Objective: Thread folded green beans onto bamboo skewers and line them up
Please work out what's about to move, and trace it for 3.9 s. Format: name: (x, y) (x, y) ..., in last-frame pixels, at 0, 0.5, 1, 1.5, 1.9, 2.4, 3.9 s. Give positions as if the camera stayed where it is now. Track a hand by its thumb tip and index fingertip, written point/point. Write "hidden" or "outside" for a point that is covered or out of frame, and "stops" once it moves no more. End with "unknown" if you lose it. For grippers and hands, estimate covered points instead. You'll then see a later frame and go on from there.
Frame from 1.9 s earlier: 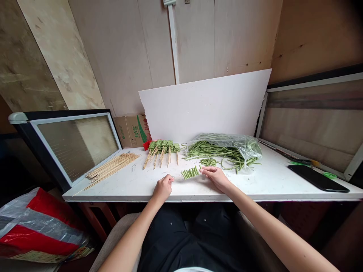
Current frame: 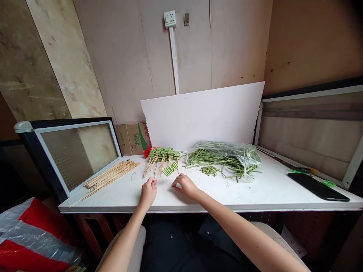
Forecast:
bamboo skewer with green bean pieces: (169, 170) (186, 180) (190, 182) stops
short green bean piece: (174, 187) (205, 177) (203, 178) (202, 178) (202, 178) (202, 178) (200, 181)
left hand: (155, 182)/(156, 184) (171, 187)/(171, 192) stops
right hand: (173, 188)/(171, 188) (206, 174)/(203, 176) (204, 177)/(201, 177) (203, 178)/(201, 177) (203, 178)/(201, 177) (203, 179)/(202, 177) (203, 180)/(202, 182)

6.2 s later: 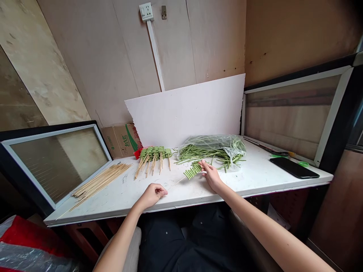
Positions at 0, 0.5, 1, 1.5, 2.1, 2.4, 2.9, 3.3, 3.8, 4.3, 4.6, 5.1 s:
bamboo skewer with green bean pieces: (192, 172) (174, 156) (168, 153) (165, 153) (162, 153) stops
long green bean: hidden hidden hidden hidden hidden hidden hidden hidden (199, 134) (179, 121) (148, 149) (141, 172)
left hand: (167, 192)/(166, 195) (160, 177)/(160, 178) (170, 164)/(169, 166) unknown
right hand: (202, 161)/(198, 163) (204, 161)/(199, 163) (201, 165)/(198, 165) (200, 165)/(197, 167) (195, 168)/(194, 169) (199, 159)/(198, 159) (209, 143)/(207, 141) unknown

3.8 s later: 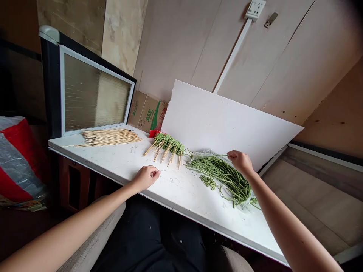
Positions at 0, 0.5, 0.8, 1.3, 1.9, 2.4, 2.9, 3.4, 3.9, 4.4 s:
long green bean: (228, 155) (230, 133) (190, 141) (160, 155) (151, 155) (157, 158) (158, 156) (155, 166) stops
left hand: (160, 172)/(157, 178) (161, 158)/(162, 162) (177, 146)/(178, 148) (162, 160)/(169, 162) (160, 159)/(166, 160) (166, 161)/(174, 163) (171, 166)/(175, 159) (187, 171)/(188, 175) (185, 178)/(187, 186) (184, 178)/(188, 184)
right hand: (230, 157)/(227, 154) (236, 134)/(231, 132) (207, 141)/(205, 139) (181, 175)/(177, 169) (190, 176)/(192, 168) (197, 174)/(197, 166) (197, 173)/(194, 167) (190, 177)/(190, 177) (194, 177)/(190, 182) (196, 177)/(195, 179)

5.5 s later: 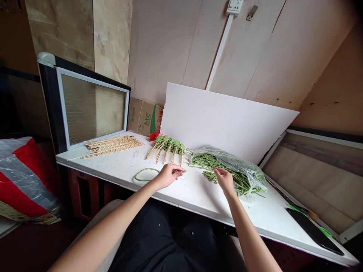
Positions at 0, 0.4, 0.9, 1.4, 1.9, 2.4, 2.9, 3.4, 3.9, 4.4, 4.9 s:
long green bean: (149, 169) (153, 169) (156, 169) (154, 168) (154, 168) (156, 170) (155, 171) (156, 170) (152, 167) (153, 167) (154, 169)
left hand: (184, 173)/(186, 171) (186, 176)/(185, 172) (189, 180)/(185, 179) (186, 178)/(184, 178) (185, 180)/(183, 186) (187, 176)/(182, 182) (185, 179)/(180, 185) (187, 177)/(183, 184) (184, 176)/(186, 173) (188, 181)/(188, 175) (188, 179)/(187, 178)
right hand: (214, 167)/(213, 168) (182, 180)/(180, 179) (187, 178)/(186, 178) (187, 178)/(187, 177) (190, 180)/(186, 181) (187, 176)/(187, 177) (191, 181)/(187, 181) (189, 176)/(189, 177) (194, 183)/(196, 180) (191, 178)/(189, 177) (191, 178)/(190, 177)

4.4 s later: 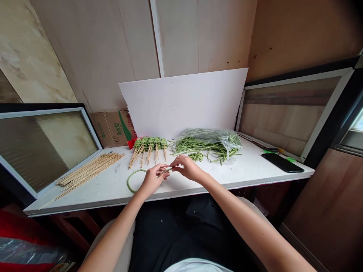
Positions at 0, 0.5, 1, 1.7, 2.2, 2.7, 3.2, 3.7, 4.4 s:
left hand: (169, 172)/(169, 167) (168, 171)/(169, 170) (169, 173)/(168, 177) (166, 169)/(168, 168) (170, 173)/(169, 169) (170, 174)/(169, 169) (172, 176)/(170, 170) (172, 174)/(172, 176) (172, 174)/(167, 182)
right hand: (170, 169)/(169, 169) (169, 169)/(168, 169) (168, 171)/(168, 173) (181, 163)/(183, 166) (184, 156)/(183, 166) (177, 163)/(178, 167) (171, 170)/(172, 170) (171, 172)/(171, 173) (167, 173)/(169, 173)

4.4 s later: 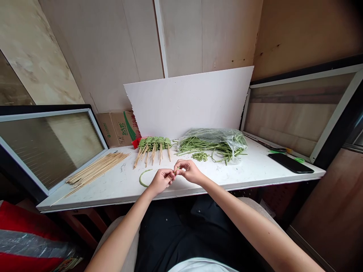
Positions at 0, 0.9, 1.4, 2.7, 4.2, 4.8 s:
long green bean: (141, 177) (140, 176) (138, 177) (146, 168) (154, 167) (153, 169)
left hand: (177, 173)/(173, 181) (175, 173)/(179, 171) (175, 171)/(174, 166) (173, 173)/(175, 178) (178, 172)/(176, 165) (178, 172)/(179, 174)
right hand: (173, 172)/(174, 172) (188, 164)/(195, 172) (176, 175)/(173, 171) (176, 170)/(175, 172) stops

